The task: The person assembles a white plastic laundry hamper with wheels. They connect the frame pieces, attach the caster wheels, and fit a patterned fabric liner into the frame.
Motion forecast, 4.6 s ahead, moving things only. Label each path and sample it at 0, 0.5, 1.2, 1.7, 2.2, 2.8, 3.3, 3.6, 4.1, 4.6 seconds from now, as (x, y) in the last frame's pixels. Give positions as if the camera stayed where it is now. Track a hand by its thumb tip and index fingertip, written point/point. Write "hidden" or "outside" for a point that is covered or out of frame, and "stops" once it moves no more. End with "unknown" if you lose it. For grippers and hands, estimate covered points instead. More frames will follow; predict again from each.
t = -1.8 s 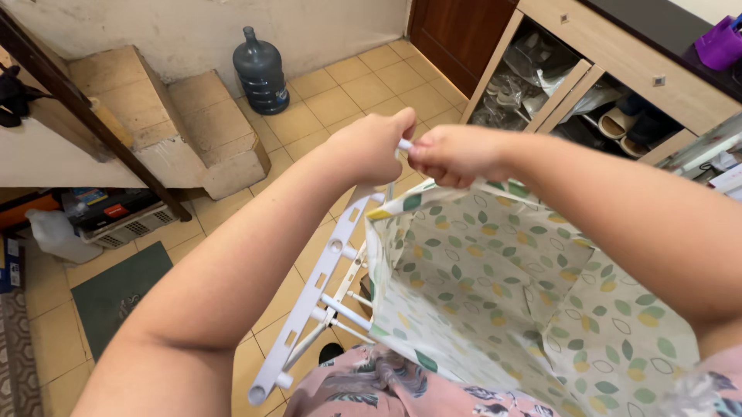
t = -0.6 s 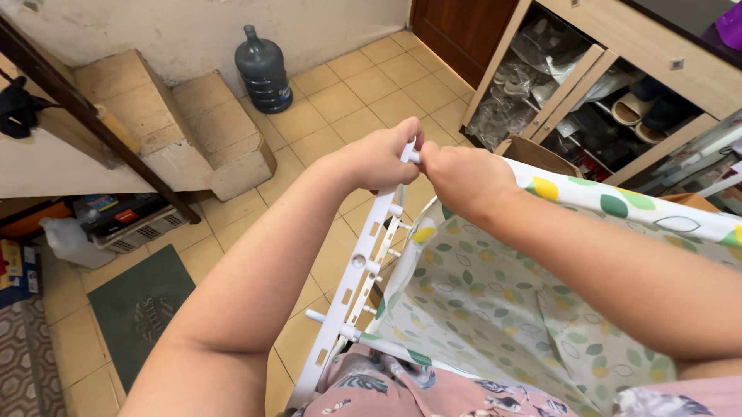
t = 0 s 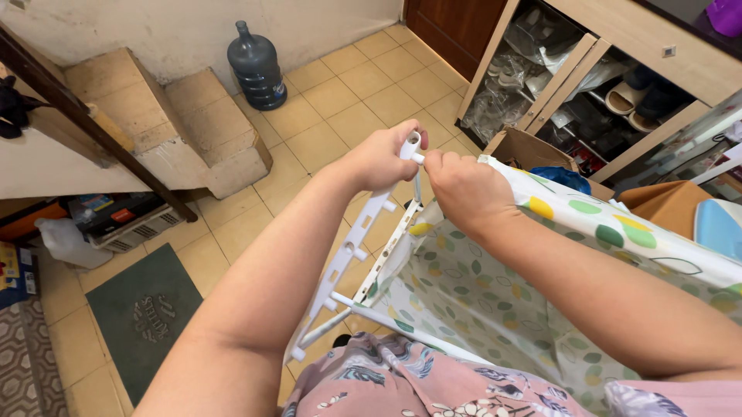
white plastic wheeled hamper frame: (362, 264) (353, 265) (363, 296) (365, 303) (375, 296) (351, 285) (346, 287) (339, 293) (440, 320) (438, 338)
leaf-patterned fabric liner: (539, 290) (531, 288) (519, 275) (538, 276) (524, 286) (522, 256) (521, 263) (521, 271) (574, 256) (582, 280)
left hand: (414, 169)/(423, 148) (409, 168)/(411, 124) (395, 164)/(413, 134) (393, 170)/(408, 140) (394, 162)/(402, 140) (342, 150)/(344, 132) (369, 160)/(363, 134) (381, 152)/(377, 123) (429, 123)/(424, 110) (439, 118)/(432, 106)
right hand: (447, 176)/(446, 171) (425, 166)/(427, 173) (422, 160)/(429, 167) (422, 169)/(427, 167) (398, 160)/(408, 176) (427, 161)/(437, 161) (464, 172)/(449, 159) (526, 225)/(550, 161) (563, 336)/(557, 250) (583, 349)/(588, 331)

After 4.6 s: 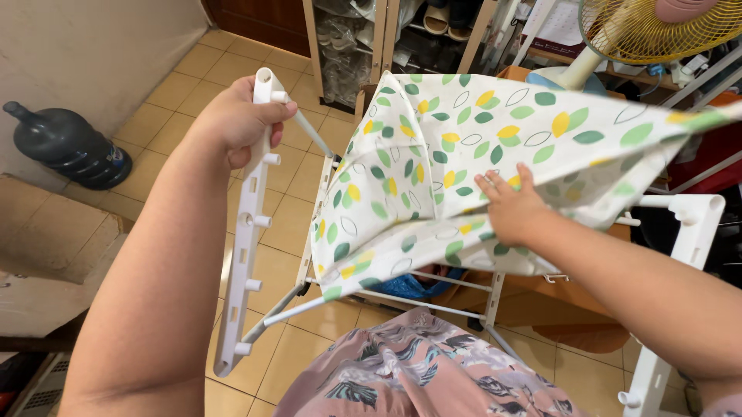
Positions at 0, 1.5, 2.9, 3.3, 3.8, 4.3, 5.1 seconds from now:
white plastic wheeled hamper frame: (406, 295) (262, 273) (185, 260) (193, 258) (210, 243) (216, 224) (233, 119)
leaf-patterned fabric liner: (481, 180) (490, 61) (414, 158) (423, 169) (424, 185) (422, 193) (405, 205)
plain thick white tube: hidden hidden (550, 219) (542, 214) (531, 193) (519, 181) hidden
thin white liner rod: hidden hidden (337, 199) (332, 220) (326, 242) (251, 269) (251, 269)
left hand: (294, 109)/(281, 101) outside outside outside outside outside outside
right hand: (509, 230)/(505, 215) (538, 22)/(539, 14) (423, 133)/(395, 150) (412, 188)/(409, 188) (429, 204)/(429, 203) (446, 225)/(442, 198) (520, 132)/(497, 126)

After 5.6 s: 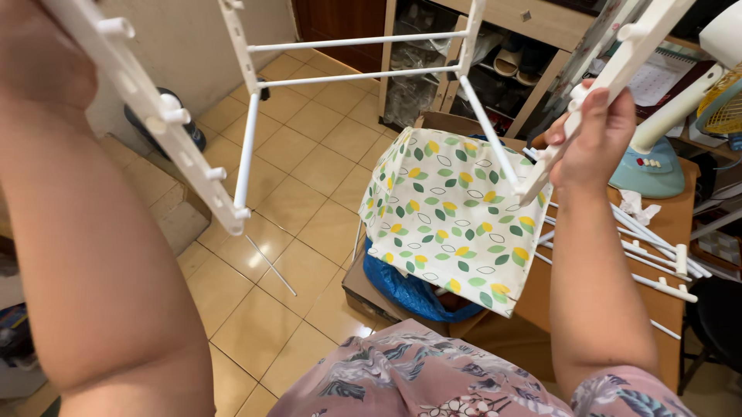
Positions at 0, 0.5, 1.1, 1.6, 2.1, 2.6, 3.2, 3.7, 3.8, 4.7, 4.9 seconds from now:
white plastic wheeled hamper frame: (359, 72) (381, 76) (322, 98) (283, 117) (266, 178) (299, 262) (477, 359) outside outside outside outside
left hand: outside (238, 117)/(223, 105) (256, 209)/(236, 204) (260, 248)/(238, 247) (194, 286)/(165, 280) (177, 382)/(135, 366) outside outside outside outside outside
right hand: (609, 89)/(591, 95) (540, 77)/(534, 82) outside outside (388, 38)/(382, 54) (456, 107)/(439, 118) outside/(700, 220) outside outside outside outside

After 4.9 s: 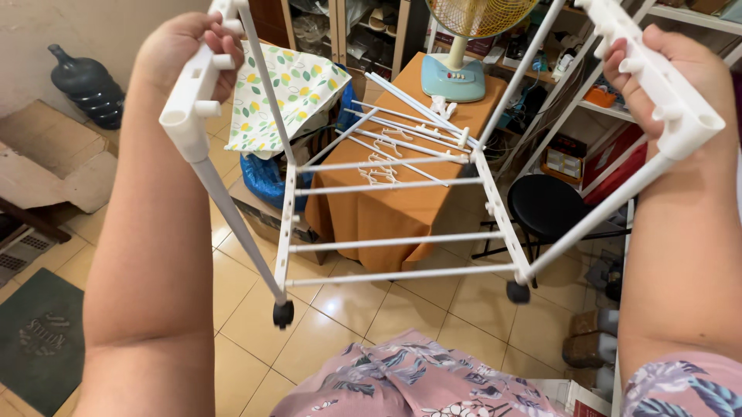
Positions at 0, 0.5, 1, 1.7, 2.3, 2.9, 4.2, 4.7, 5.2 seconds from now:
white plastic wheeled hamper frame: (394, 197) (378, 194) (334, 208) (225, 254) (139, 203) (69, 117) (172, 247) (203, 267) (218, 274)
left hand: (214, 15)/(219, 21) (188, 42)/(196, 48) (98, 80)/(102, 84) outside outside outside (83, 285)/(85, 282) (138, 305)/(132, 304) (154, 309)/(144, 311)
right hand: (655, 33)/(623, 40) (601, 39)/(572, 49) (511, 38)/(489, 44) (332, 75)/(323, 83) (222, 31)/(215, 38) outside (205, 178)/(198, 175) (234, 206)/(231, 201) (250, 220)/(247, 214)

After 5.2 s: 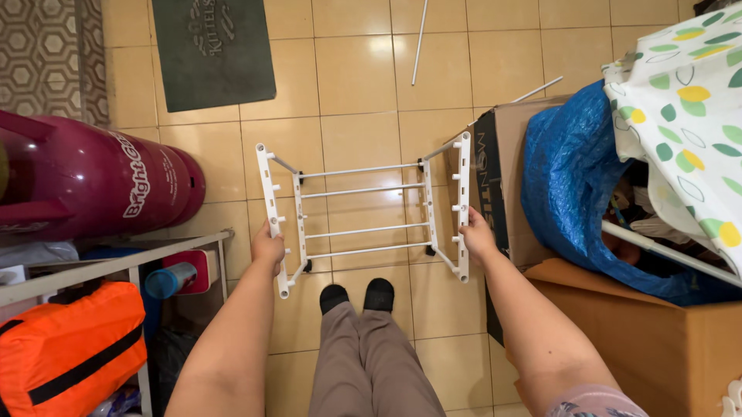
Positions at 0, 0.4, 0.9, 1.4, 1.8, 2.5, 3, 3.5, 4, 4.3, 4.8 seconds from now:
white plastic wheeled hamper frame: (364, 213) (366, 216) (356, 227) stops
left hand: (279, 236)/(269, 219) (297, 237)/(271, 217) (421, 292)/(426, 271) outside outside outside outside outside outside outside outside
right hand: (460, 231)/(464, 207) (463, 242)/(483, 215) (523, 318)/(531, 293) outside outside outside outside outside outside outside outside

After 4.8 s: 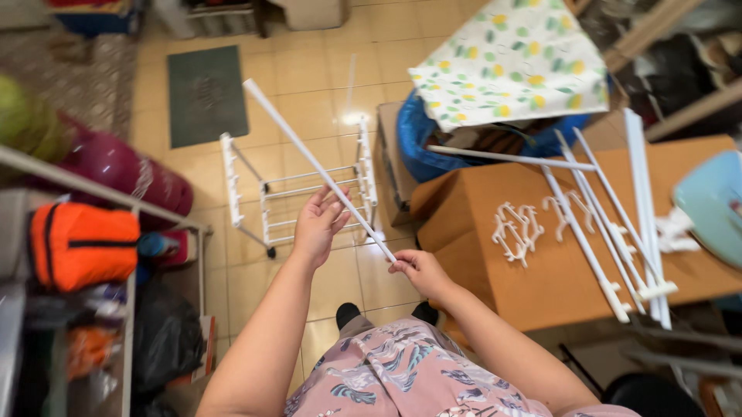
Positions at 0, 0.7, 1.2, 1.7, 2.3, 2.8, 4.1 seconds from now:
plain thin white rod: (321, 171) (533, 238) (540, 230) (533, 220) (539, 229) stops
white tube with end connector: (584, 243) (584, 243) (584, 243) (584, 243) (583, 244) (669, 257) (603, 227)
left hand: (338, 203)/(333, 183) (542, 243)/(533, 234) (552, 245)/(540, 222) (557, 254)/(554, 224) (570, 278)/(576, 252) (626, 303)/(616, 286) (570, 267)/(568, 254)
right hand: (394, 265)/(390, 260) (552, 339)/(559, 325) (575, 313)/(579, 293) (580, 288)/(584, 278) (606, 287)/(608, 282) (653, 295)/(637, 285) (599, 278)/(599, 263)

